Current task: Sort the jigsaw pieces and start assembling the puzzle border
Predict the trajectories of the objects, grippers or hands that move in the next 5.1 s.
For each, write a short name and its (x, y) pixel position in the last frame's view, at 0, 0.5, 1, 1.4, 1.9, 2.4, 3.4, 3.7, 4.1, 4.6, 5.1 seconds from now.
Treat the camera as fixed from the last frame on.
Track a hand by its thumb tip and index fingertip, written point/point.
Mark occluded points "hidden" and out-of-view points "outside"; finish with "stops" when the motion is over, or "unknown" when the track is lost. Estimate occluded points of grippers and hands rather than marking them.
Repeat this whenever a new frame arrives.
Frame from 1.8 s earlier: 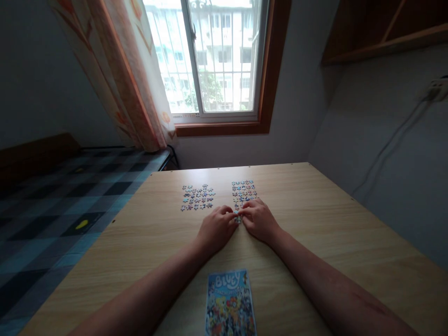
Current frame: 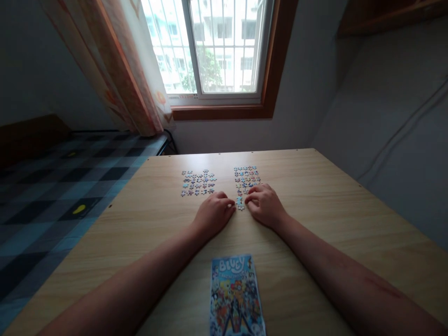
left hand: (234, 207)/(236, 207) (235, 207)/(237, 207) (233, 206)/(235, 208) (233, 209)/(235, 209) (232, 213)/(234, 211) (231, 217)/(234, 213) (230, 219)/(234, 211) (230, 219)/(233, 212) (228, 211)/(227, 208) (188, 185)/(189, 186) (190, 187)/(188, 189)
right hand: (249, 202)/(245, 205) (250, 201)/(246, 204) (253, 196)/(246, 197) stops

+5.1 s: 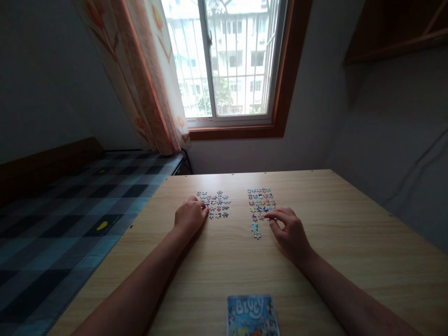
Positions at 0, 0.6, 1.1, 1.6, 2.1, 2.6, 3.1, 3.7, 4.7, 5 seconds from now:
blue multicolored jigsaw piece: (206, 209) (207, 209) (206, 209) (221, 209) (263, 261) (260, 260) (261, 259) (262, 261) (260, 259) (257, 261)
left hand: (207, 209)/(205, 210) (207, 209)/(205, 208) (206, 208)/(206, 208) (222, 207)/(222, 210) (262, 262)/(267, 263) (256, 252)/(258, 254) (264, 245)/(255, 249) (261, 265)/(258, 259) (251, 257)/(258, 262) (249, 264)/(252, 262)
right hand: (272, 219)/(264, 219) (272, 219)/(264, 219) (271, 220)/(264, 220) (271, 220)/(264, 219) (272, 220)/(265, 220) (274, 220)/(266, 218) (274, 218)/(266, 217) (273, 219)/(265, 218) (269, 225)/(259, 227) (268, 227)/(258, 228)

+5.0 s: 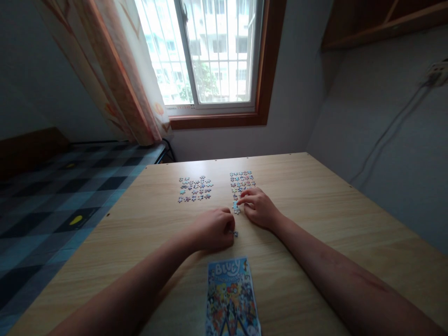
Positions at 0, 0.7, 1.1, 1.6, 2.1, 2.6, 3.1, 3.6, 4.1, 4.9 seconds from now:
blue multicolored jigsaw piece: (235, 234) (235, 221) (237, 215) stops
left hand: (227, 237)/(230, 236) (230, 224)/(232, 221) (231, 218)/(234, 215) (232, 216)/(236, 215) stops
right hand: (246, 205)/(237, 206) (242, 208)/(236, 212) (242, 208)/(235, 212) (241, 209)/(235, 212) (238, 211)/(236, 212) (239, 206)/(237, 207) (242, 205)/(240, 207) (244, 203)/(241, 205) (246, 202)/(244, 204) (247, 200)/(244, 202)

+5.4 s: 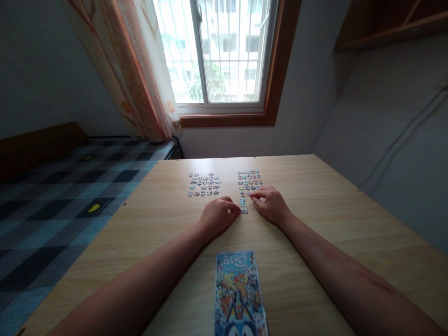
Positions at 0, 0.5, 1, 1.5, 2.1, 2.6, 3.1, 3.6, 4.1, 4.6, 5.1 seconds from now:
left hand: (238, 210)/(240, 213) (236, 212)/(240, 215) (235, 211)/(237, 215) (231, 213)/(234, 215) (232, 213)/(234, 215) (232, 214)/(233, 217) (232, 214)/(233, 218) (235, 216)/(232, 220) (235, 217)/(232, 223) (232, 218)/(231, 224) (232, 219)/(231, 225)

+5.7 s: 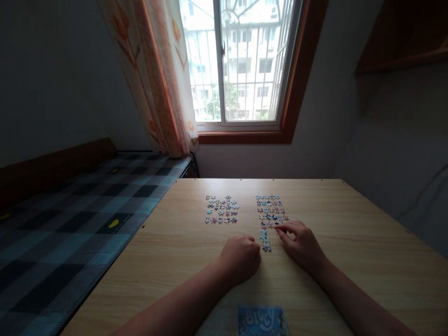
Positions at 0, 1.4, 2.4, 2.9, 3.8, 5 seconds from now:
dark blue jigsaw piece: (228, 198) (228, 198) (228, 198) (236, 205) (252, 219) (260, 261)
left hand: (256, 254)/(254, 261) (255, 254)/(254, 261) (256, 248)/(253, 256) (223, 202)/(225, 196) (248, 220)/(250, 218) (256, 261)/(259, 258)

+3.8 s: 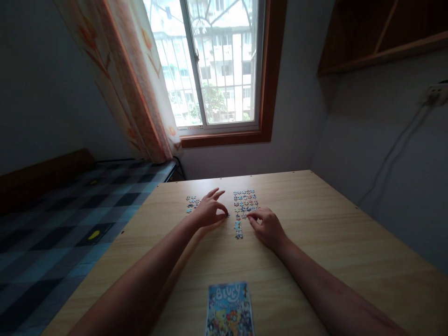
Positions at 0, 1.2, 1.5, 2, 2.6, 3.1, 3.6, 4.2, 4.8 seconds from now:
dark blue jigsaw piece: (227, 215) (231, 249) (231, 249) (238, 244) (242, 238) stops
left hand: (224, 216)/(227, 214) (228, 251)/(232, 247) (229, 250)/(233, 248) (235, 245)/(239, 244) (239, 241)/(244, 236) (240, 241)/(244, 239) (241, 242)/(244, 240) (234, 236)/(236, 236) (236, 240)/(238, 240)
right hand: (249, 217)/(246, 219) (254, 217)/(251, 217) (251, 222)/(247, 223) (246, 226)/(243, 229) (246, 227)/(242, 229) (244, 231)/(240, 232) (244, 231)/(240, 232) (246, 226)/(242, 227) (249, 228)/(246, 231)

